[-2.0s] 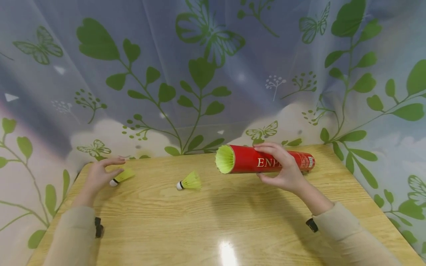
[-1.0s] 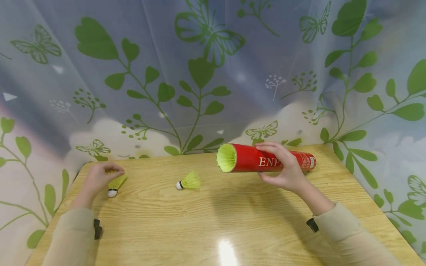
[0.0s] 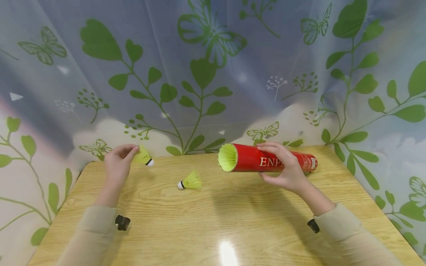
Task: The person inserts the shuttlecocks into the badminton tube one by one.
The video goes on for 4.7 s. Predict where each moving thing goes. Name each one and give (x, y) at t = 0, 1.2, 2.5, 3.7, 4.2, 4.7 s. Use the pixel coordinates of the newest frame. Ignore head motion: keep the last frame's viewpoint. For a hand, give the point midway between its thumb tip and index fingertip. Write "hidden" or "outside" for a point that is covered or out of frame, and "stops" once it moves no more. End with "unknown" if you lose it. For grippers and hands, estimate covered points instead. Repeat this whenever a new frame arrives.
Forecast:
yellow shuttlecock: (144, 157) (194, 140) (225, 154) (226, 156) (227, 157) hidden
left hand: (143, 146) (182, 131) (219, 151) (229, 158) (230, 161) (212, 158)

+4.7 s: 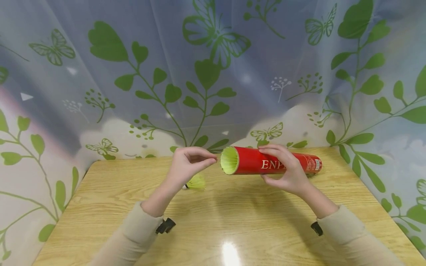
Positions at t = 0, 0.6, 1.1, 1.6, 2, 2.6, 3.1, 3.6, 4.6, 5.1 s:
yellow shuttlecock: (195, 183) (195, 183) (195, 183) (195, 183) (195, 183) (192, 182) (195, 167) (195, 151) (212, 150) (226, 155)
left hand: (216, 158) (203, 162) (202, 168) (201, 169) (201, 171) (198, 172) (194, 159) (188, 145) (202, 143) (220, 152)

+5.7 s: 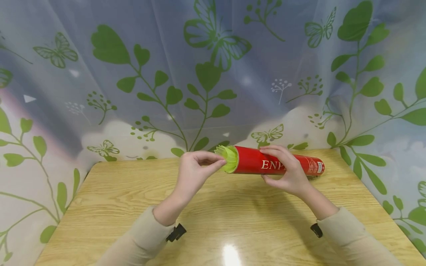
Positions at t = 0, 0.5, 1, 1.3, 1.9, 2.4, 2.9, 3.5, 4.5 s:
red shuttlecock tube: (272, 163) (272, 163) (272, 163) (272, 163) (272, 164) (272, 164) (270, 164) (264, 169) (258, 176)
left hand: (225, 160) (230, 161) (232, 162) (234, 163) (235, 164) (232, 167) (222, 163) (202, 168) (181, 182)

